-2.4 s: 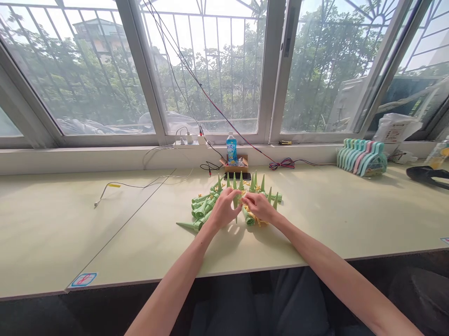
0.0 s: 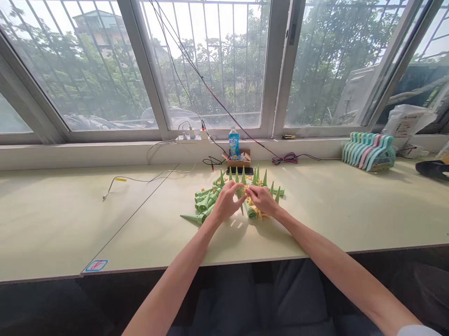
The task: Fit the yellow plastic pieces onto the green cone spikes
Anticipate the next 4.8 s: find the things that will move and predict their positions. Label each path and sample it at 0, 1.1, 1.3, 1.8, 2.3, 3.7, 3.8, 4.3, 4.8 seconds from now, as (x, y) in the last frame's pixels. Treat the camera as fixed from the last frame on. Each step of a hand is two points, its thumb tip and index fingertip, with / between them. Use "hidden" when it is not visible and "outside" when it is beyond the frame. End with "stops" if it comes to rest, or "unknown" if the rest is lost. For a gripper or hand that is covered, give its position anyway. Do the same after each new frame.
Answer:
green cone spike: (241, 199) (243, 190) (243, 194) (251, 182) stops
left hand: (246, 196)/(246, 188) (247, 197)/(243, 193) (247, 199)/(243, 196) (241, 188)/(241, 191) (239, 187)/(240, 192) stops
right hand: (247, 190)/(253, 199) (250, 186)/(247, 184) (249, 187)/(249, 188) (252, 172)/(254, 177) (252, 173)/(252, 176) (257, 190)/(254, 189) (258, 192)/(255, 191) (256, 195)/(257, 191) (253, 192)/(255, 188)

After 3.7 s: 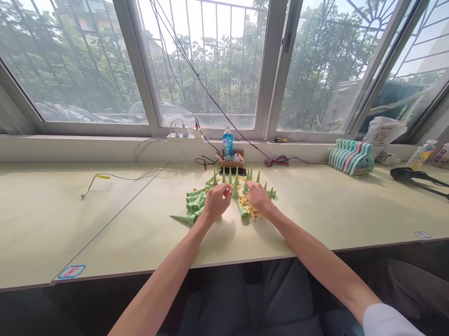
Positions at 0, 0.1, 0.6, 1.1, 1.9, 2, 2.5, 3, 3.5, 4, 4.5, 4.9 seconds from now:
right hand: (249, 192)/(246, 190) (250, 193)/(247, 192) (248, 196)/(249, 192) (246, 193)/(248, 190) (245, 182)/(248, 177) (243, 182)/(247, 177) (231, 194)/(235, 182) (229, 200)/(232, 183) (243, 192)/(240, 192) (243, 199)/(240, 197) (244, 203)/(239, 201) (243, 205)/(239, 202)

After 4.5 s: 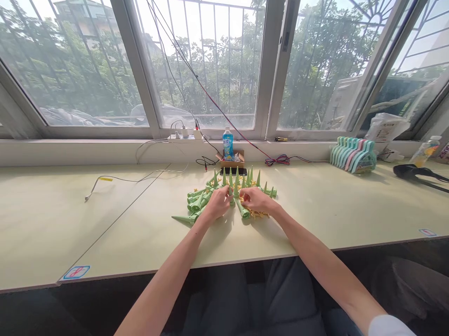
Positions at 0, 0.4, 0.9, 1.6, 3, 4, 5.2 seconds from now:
left hand: (231, 196)/(233, 197) (232, 196)/(234, 193) (230, 186)/(229, 191) (235, 194)/(235, 197) (232, 190)/(230, 188) (230, 188)/(228, 194) (233, 190)/(230, 194)
right hand: (244, 203)/(240, 201) (244, 204)/(240, 202) (241, 196)/(238, 196) (239, 185)/(239, 189) (240, 184)/(242, 190) (239, 187)/(240, 192) (238, 188)/(240, 194)

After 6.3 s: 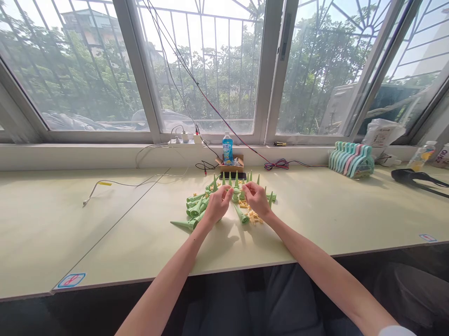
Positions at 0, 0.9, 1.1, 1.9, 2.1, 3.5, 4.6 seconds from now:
left hand: (234, 189)/(234, 190) (239, 196)/(237, 191) (238, 196)/(237, 190) (231, 185)/(235, 205) (232, 186)/(235, 205) (232, 187)/(233, 193) (236, 192)/(234, 191)

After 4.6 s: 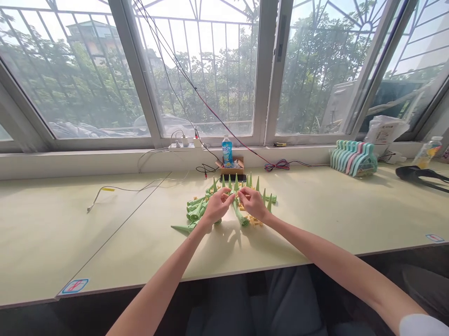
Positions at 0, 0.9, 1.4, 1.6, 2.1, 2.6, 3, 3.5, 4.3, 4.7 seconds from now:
green cone spike: (234, 203) (233, 208) (236, 206) (236, 204) (235, 197) stops
left hand: (236, 195)/(234, 193) (234, 196)/(233, 195) (237, 199)/(235, 199) (233, 194)/(233, 191) (227, 187)/(232, 193) (231, 188)/(233, 202) (234, 192)/(237, 198) (240, 198)/(239, 190) (238, 199)/(238, 192) (236, 199)/(239, 196)

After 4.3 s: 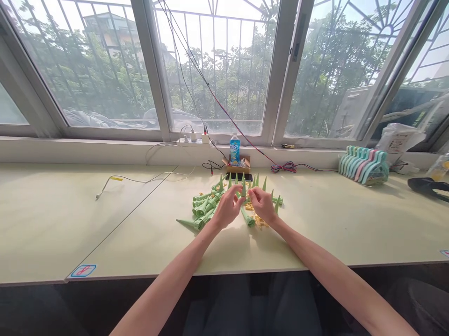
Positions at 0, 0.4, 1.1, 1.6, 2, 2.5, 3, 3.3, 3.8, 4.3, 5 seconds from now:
green cone spike: (243, 191) (243, 194) (243, 192) (244, 197) (244, 204) (243, 201) (243, 195) (240, 194) (240, 194) (243, 196) (243, 190)
left hand: (244, 197)/(245, 190) (242, 197)/(245, 194) (235, 189)/(241, 188) (243, 191)/(244, 192) (246, 197)/(242, 191) (244, 194)/(242, 186) (236, 185)/(239, 210) (236, 184)/(242, 208) (237, 186)/(243, 208) (240, 190)/(241, 210) (247, 200)/(240, 204)

